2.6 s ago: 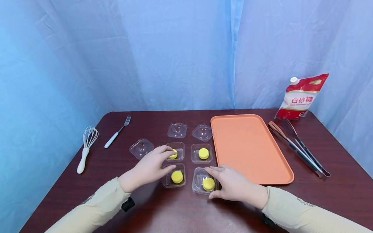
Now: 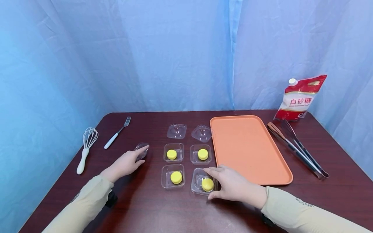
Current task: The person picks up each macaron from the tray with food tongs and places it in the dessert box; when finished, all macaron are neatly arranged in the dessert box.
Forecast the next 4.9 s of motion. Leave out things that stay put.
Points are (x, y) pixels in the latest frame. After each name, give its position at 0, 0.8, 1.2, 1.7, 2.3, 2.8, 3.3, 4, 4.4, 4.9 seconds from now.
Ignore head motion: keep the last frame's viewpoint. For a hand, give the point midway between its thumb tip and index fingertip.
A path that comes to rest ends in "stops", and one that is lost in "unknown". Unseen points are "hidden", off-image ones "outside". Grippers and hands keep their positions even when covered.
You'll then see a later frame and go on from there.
clear plastic dome lid: (140, 151) (139, 152) (141, 154) (147, 154) (158, 159) (171, 163) (174, 165) (175, 170) (175, 172) (174, 176)
left hand: (150, 153) (144, 148) (141, 146) (145, 147) (156, 150) (169, 152) (175, 155) (176, 169) (175, 171) (174, 175)
right hand: (208, 182) (209, 181) (208, 181) (206, 177) (197, 166) (188, 163) (186, 168) (183, 170) (180, 172) (180, 176)

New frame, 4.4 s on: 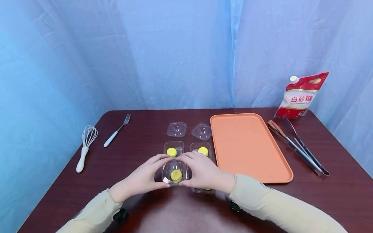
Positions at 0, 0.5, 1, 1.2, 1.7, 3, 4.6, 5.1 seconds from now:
left hand: (175, 170) (174, 174) (174, 174) (174, 174) (173, 174) (172, 175) (169, 137) (173, 133)

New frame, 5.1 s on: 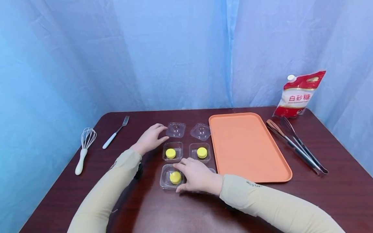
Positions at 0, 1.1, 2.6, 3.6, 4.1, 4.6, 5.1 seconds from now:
clear plastic dome lid: (175, 129) (176, 130) (169, 129) (167, 126) (172, 130) (176, 135) (177, 139)
left hand: (171, 133) (179, 135) (173, 129) (168, 122) (170, 126) (172, 130) (176, 134)
right hand: (178, 177) (178, 177) (178, 177) (178, 171) (182, 162) (187, 146) (188, 143)

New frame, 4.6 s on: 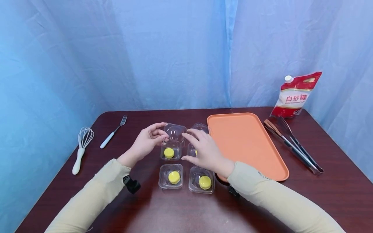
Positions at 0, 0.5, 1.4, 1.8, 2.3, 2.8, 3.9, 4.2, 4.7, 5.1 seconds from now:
clear plastic dome lid: (174, 135) (176, 138) (175, 145) (175, 146) (171, 147) stops
left hand: (170, 130) (174, 134) (178, 144) (175, 145) (172, 147) (172, 149) stops
right hand: (185, 145) (186, 142) (186, 145) (182, 145) (179, 147) (177, 149) stops

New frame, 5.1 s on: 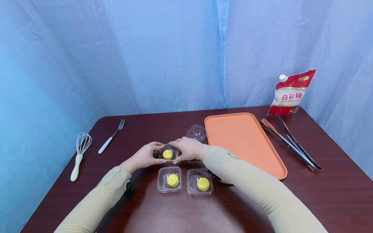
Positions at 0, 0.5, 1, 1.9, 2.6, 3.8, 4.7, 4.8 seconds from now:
left hand: (169, 153) (169, 153) (169, 153) (169, 152) (169, 152) (169, 151) (173, 137) (175, 136)
right hand: (174, 152) (179, 147) (192, 138) (202, 134) (204, 138) (201, 134) (198, 129) (198, 128)

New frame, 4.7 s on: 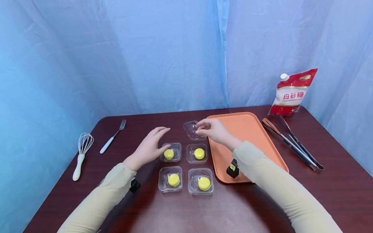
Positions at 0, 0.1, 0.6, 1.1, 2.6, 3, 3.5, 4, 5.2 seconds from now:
clear plastic dome lid: (194, 130) (193, 130) (190, 130) (189, 133) (193, 140) (194, 142) (197, 147) (196, 151) (197, 153)
left hand: (174, 137) (176, 136) (187, 135) (189, 137) (193, 141) (194, 142) (196, 146) (197, 150) (197, 153)
right hand: (199, 129) (199, 128) (199, 126) (199, 127) (201, 139) (202, 142) (203, 146) (202, 151) (203, 154)

